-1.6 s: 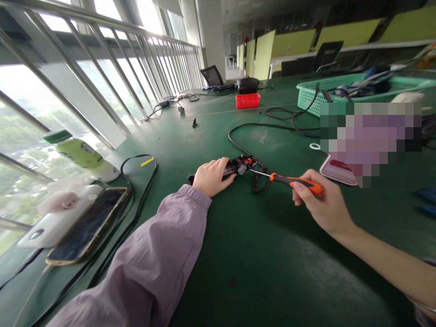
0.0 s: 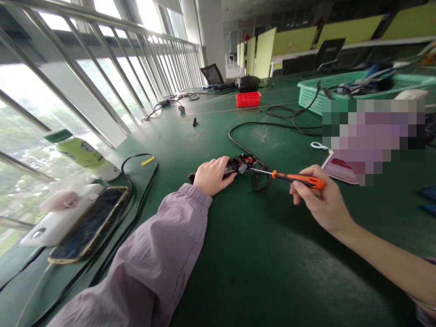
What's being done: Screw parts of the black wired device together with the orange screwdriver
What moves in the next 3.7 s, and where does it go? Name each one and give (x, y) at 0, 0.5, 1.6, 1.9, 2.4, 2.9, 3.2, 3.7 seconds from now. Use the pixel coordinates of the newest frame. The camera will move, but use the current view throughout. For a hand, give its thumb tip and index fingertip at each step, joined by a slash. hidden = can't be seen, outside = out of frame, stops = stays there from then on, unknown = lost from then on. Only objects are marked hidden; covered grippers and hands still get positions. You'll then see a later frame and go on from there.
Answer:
orange screwdriver: (289, 177) (288, 179) (285, 186) (285, 185) (284, 187) (283, 188) (286, 183) (287, 184)
right hand: (292, 183)/(297, 186) (290, 185)/(296, 188) (285, 192)/(295, 201) (285, 191)/(295, 200) (283, 193)/(292, 200) (282, 196)/(291, 200) (287, 189)/(293, 196) (292, 184)/(300, 205)

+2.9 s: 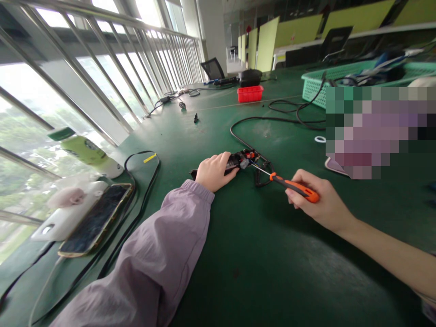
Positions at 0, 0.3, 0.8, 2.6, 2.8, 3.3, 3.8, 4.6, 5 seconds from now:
black wired device: (229, 163) (229, 163) (229, 163) (229, 163) (229, 163) (229, 163) (228, 164) (152, 167) (162, 163)
orange screwdriver: (286, 183) (289, 178) (290, 179) hidden (286, 178) (284, 176) (290, 171) (288, 176) (286, 172)
left hand: (236, 168)/(230, 158) (236, 169)/(230, 158) (237, 169)/(230, 158) (236, 169)/(230, 158) (236, 169)/(230, 158) (236, 168)/(230, 158) (236, 169)/(229, 158) (159, 168)/(152, 162) (170, 166)/(164, 158)
right hand: (285, 191)/(294, 195) (290, 184)/(297, 191) (295, 179)/(303, 200) unknown

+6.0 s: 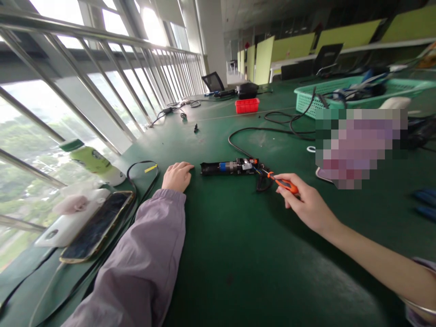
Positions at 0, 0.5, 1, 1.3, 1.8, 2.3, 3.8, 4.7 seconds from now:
black wired device: (229, 167) (229, 167) (229, 167) (222, 173) stops
orange screwdriver: (278, 180) (277, 181) (279, 187) (275, 197) (270, 197) stops
left hand: (187, 173)/(195, 168) (178, 179)/(185, 177) (224, 191)/(226, 191) (225, 190)/(227, 191) (223, 177)/(228, 175) (227, 176)/(233, 174) (241, 179)/(239, 178) (239, 178)/(235, 179)
right hand: (279, 189)/(274, 180) (278, 190)/(273, 181) (284, 191)/(276, 189) (281, 203)/(272, 200) (276, 204)/(267, 200) stops

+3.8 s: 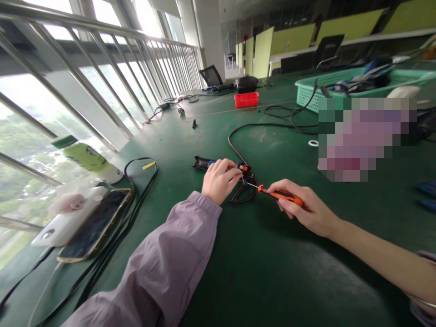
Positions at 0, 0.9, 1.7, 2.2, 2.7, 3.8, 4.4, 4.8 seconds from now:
orange screwdriver: (272, 193) (272, 193) (284, 189) (282, 187) stops
left hand: (242, 175)/(240, 173) (240, 174)/(236, 174) (236, 176)/(233, 156) (237, 180)/(227, 167) (234, 181)/(230, 164) (232, 182)/(225, 167) stops
right hand: (277, 199)/(268, 195) (276, 200)/(269, 196) (289, 193)/(281, 189) (291, 196)/(281, 189) (290, 193)/(278, 185) (291, 190)/(295, 191) (288, 191)/(293, 192) (287, 194)/(292, 191)

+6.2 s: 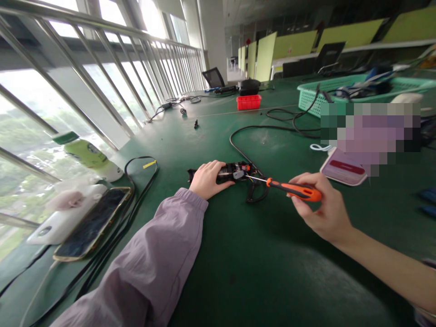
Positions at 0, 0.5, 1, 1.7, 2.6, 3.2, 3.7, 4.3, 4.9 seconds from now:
right hand: (291, 196)/(296, 193) (289, 198)/(295, 199) (286, 200)/(298, 207) (289, 199)/(295, 196) (288, 200)/(295, 201) (289, 198)/(299, 201) (290, 193)/(296, 193) (295, 187)/(296, 191) (295, 190)/(297, 196)

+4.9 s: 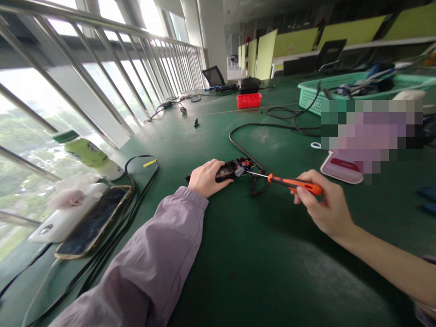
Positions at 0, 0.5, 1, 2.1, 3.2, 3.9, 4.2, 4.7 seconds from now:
right hand: (295, 188)/(298, 194) (291, 192)/(296, 202) (291, 192)/(295, 195) (294, 187)/(295, 182) (297, 187)/(300, 189) (295, 190)/(302, 197) (289, 195)/(300, 202) (292, 189)/(302, 202)

